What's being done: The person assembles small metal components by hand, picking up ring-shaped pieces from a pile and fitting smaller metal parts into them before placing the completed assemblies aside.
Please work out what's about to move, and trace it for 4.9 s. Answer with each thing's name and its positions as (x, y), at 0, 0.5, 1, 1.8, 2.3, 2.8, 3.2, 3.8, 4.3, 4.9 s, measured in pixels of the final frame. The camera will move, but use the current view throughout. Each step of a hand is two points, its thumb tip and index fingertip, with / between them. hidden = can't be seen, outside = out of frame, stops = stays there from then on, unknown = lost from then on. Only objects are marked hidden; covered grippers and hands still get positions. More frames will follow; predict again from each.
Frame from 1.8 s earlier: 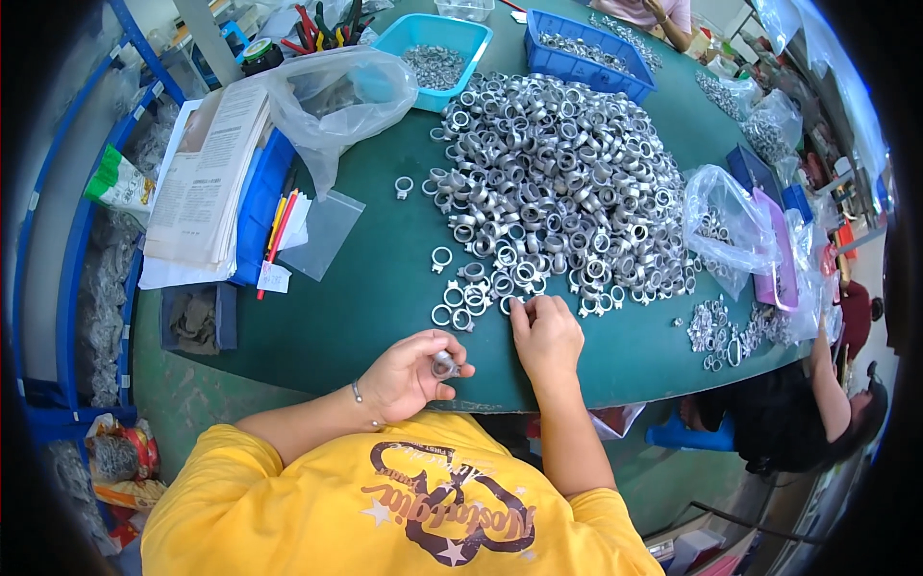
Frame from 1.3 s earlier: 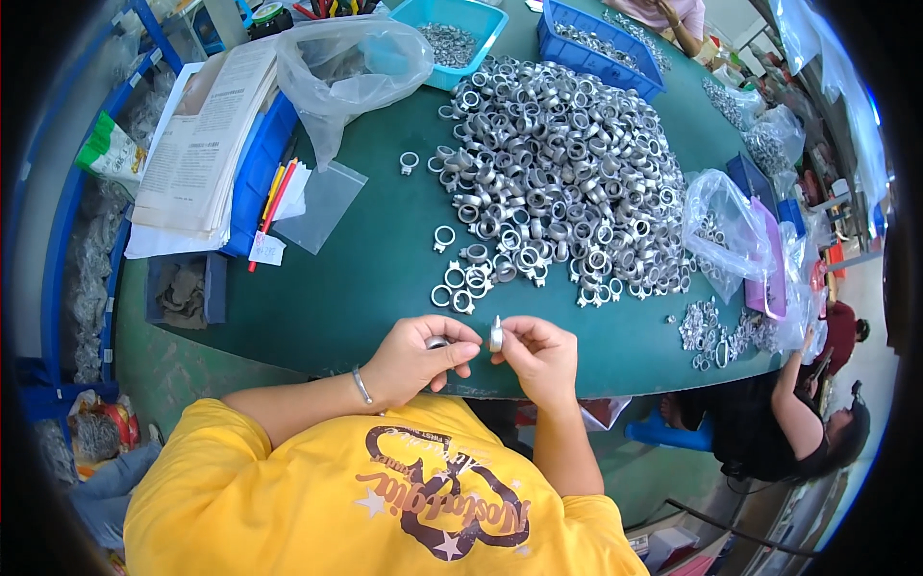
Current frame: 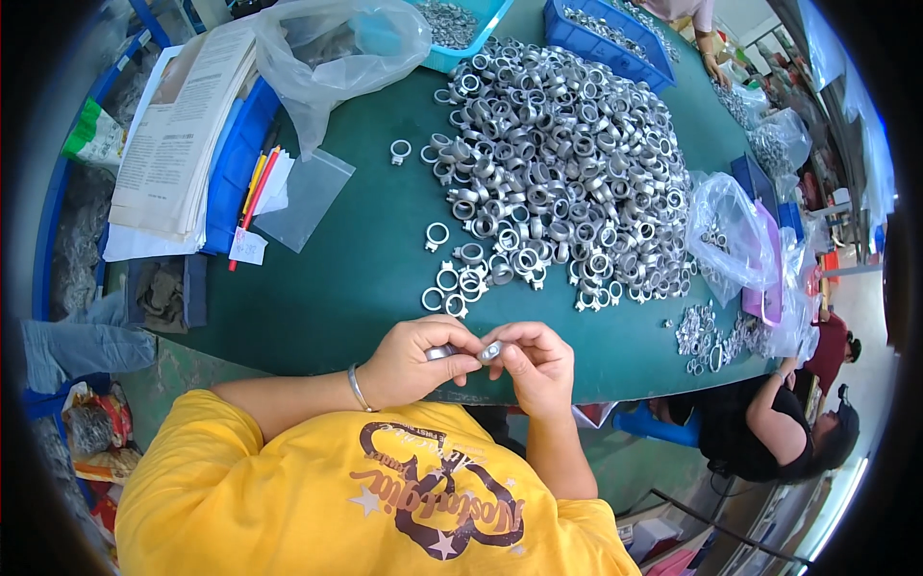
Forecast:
bunch of silver metal rings: (438, 351) (433, 346) (435, 337) (403, 299) (418, 319) (424, 329) (425, 330) (426, 327) (420, 326) (416, 324)
silver metal ring: hidden hidden hidden (472, 284) (471, 323) (472, 327) (473, 328) (465, 330) hidden hidden
silver metal ring: (470, 287) (470, 287) (470, 287) (470, 287) (470, 287) (470, 287) (470, 287) (470, 287) (472, 294) (462, 319)
left hand: (474, 362)/(481, 355) (471, 349)/(485, 340) (469, 338)/(480, 332) (436, 289)/(443, 286) (457, 322)/(460, 320) (461, 341)/(460, 332) (459, 336)/(459, 324) (458, 336)/(465, 323) (438, 296)/(439, 295) (448, 338)/(452, 329)
right hand: (503, 347)/(494, 332) (492, 362)/(500, 344) (495, 353)/(499, 334) (482, 285)/(491, 285) (473, 320)/(475, 311) (496, 318)/(489, 306) (484, 326)/(474, 305) (470, 339)/(483, 326) (479, 295)/(489, 301) (469, 318)/(470, 310)

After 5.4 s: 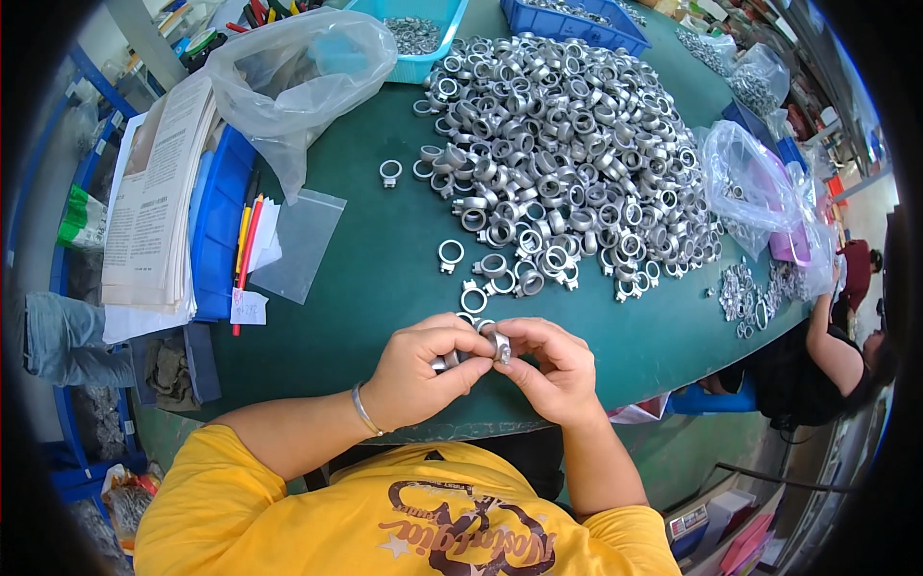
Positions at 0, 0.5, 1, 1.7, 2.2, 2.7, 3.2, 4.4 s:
bunch of silver metal rings: (444, 361) (442, 355) (439, 343) (433, 340) (416, 336) (442, 332) (453, 353) (414, 316)
silver metal ring: (499, 347) (503, 345) (501, 347) (502, 350) (442, 320) hidden hidden hidden
silver metal ring: (486, 328) (486, 328) (486, 328) (486, 328) (486, 328) (503, 342) (498, 350) hidden
left hand: (484, 364)/(488, 353) (484, 361)/(484, 344) (478, 348)/(486, 331) (475, 346)/(480, 332) (432, 297)/(458, 290) (470, 338)/(468, 330) (487, 365)/(485, 352) (417, 272)/(429, 279)
right hand: (501, 359)/(499, 327) (503, 354)/(518, 324) (509, 357)/(519, 340) (509, 371)/(540, 335) (514, 333)/(524, 320) (505, 340)/(513, 323) (503, 347)/(523, 335) (486, 298)/(498, 300)

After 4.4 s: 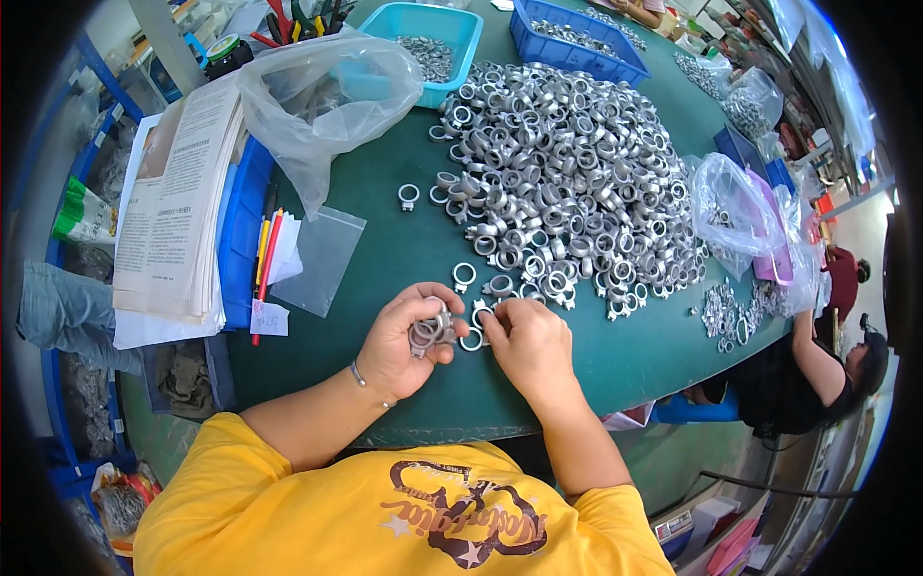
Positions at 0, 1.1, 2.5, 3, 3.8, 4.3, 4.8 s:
silver metal ring: (463, 275) (463, 275) (463, 275) (463, 275) (463, 277) (480, 306) (474, 313)
left hand: (433, 292)/(444, 298) (475, 341)/(473, 331) (469, 330)/(467, 317) (476, 339)/(474, 323) (445, 296)/(453, 307) (463, 311)/(466, 313) (471, 334)/(468, 328)
right hand: (492, 315)/(503, 317) (497, 333)/(497, 306) (497, 319)/(497, 299) (487, 321)/(478, 307) (482, 276)/(472, 265) (489, 316)/(499, 303) (500, 312)/(498, 302)

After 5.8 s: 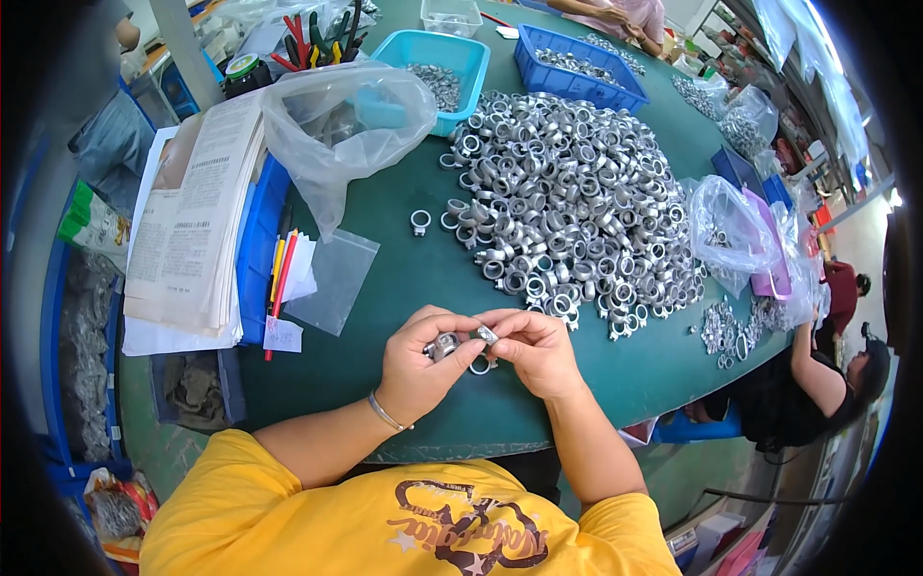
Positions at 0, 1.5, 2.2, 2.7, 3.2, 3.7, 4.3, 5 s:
silver metal ring: hidden hidden hidden hidden hidden (558, 325) (532, 367) (525, 376)
left hand: (475, 343)/(473, 327) (487, 381)/(493, 362) (467, 347)/(467, 341) (463, 346)/(465, 342) (469, 349)/(471, 341) (505, 366)/(509, 353) (507, 374)/(511, 365) (518, 387)/(521, 369)
right hand: (494, 347)/(493, 336) (494, 323)/(462, 313) (608, 408)/(615, 398) (552, 415)/(556, 408) (671, 407)/(672, 411) (567, 325)/(562, 312) (538, 376)/(542, 360) (521, 385)/(541, 352)

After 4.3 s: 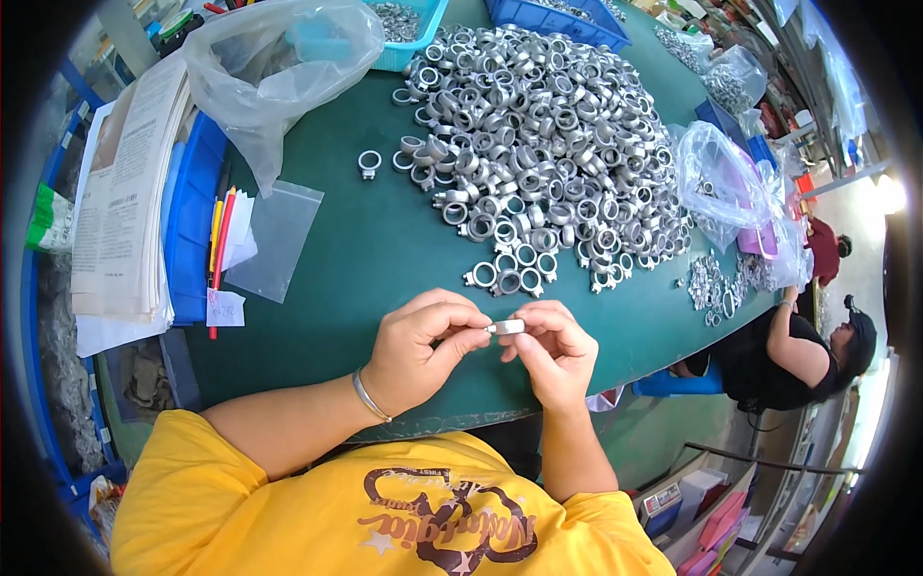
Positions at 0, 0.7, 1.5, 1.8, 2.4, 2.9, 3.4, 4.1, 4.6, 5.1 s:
silver metal ring: (506, 327) (499, 337) (498, 341) (496, 341) (497, 337) (646, 223) hidden hidden hidden hidden
silver metal ring: (531, 281) (531, 281) (531, 281) (531, 281) (531, 281) (531, 281) (530, 280) (501, 344) (494, 350) (530, 341)
left hand: (477, 335)/(482, 325) (491, 351)/(493, 330) (491, 351)/(495, 335) (491, 349)/(494, 334) (485, 345)/(493, 330) (472, 329)/(478, 315) (464, 324)/(474, 313) (488, 371)/(495, 326) (482, 365)/(496, 313) (483, 355)/(486, 333)
right hand: (513, 336)/(518, 318) (495, 347)/(516, 308) (510, 334)/(497, 330) (508, 334)/(496, 332) (507, 339)/(499, 330) (657, 217)/(651, 218) (538, 285)/(545, 288) (506, 348)/(525, 326) (483, 369)/(497, 355) (531, 343)/(510, 338)

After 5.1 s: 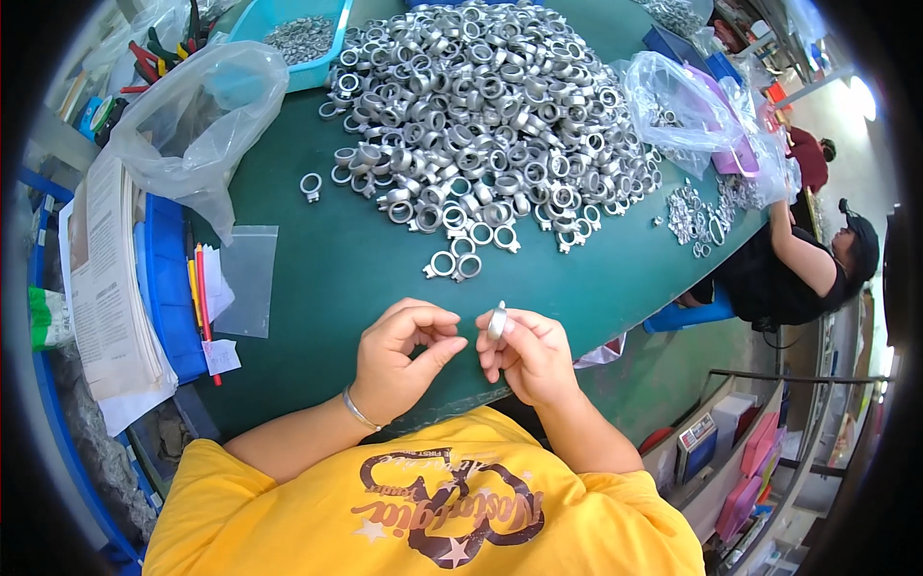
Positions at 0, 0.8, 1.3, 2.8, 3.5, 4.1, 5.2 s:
silver metal ring: (498, 321) (455, 333) (428, 340) (422, 333) (420, 333) (425, 347) hidden
silver metal ring: (469, 266) (468, 272) (477, 324) hidden hidden hidden hidden
silver metal ring: (505, 238) (505, 238) (505, 238) (505, 238) (472, 311) (471, 328) (437, 335)
left hand: (458, 342)/(454, 321) (463, 334)/(474, 343) (467, 339)/(470, 338) (458, 331)/(452, 328) (463, 337)/(456, 319) (466, 348)/(466, 338) (427, 306)/(452, 300)
right hand: (503, 321)/(483, 319) (481, 272)/(478, 256) (480, 338)/(491, 325) (682, 134)/(688, 130) (482, 301)/(477, 288) (473, 344)/(473, 312) (476, 335)/(482, 334)

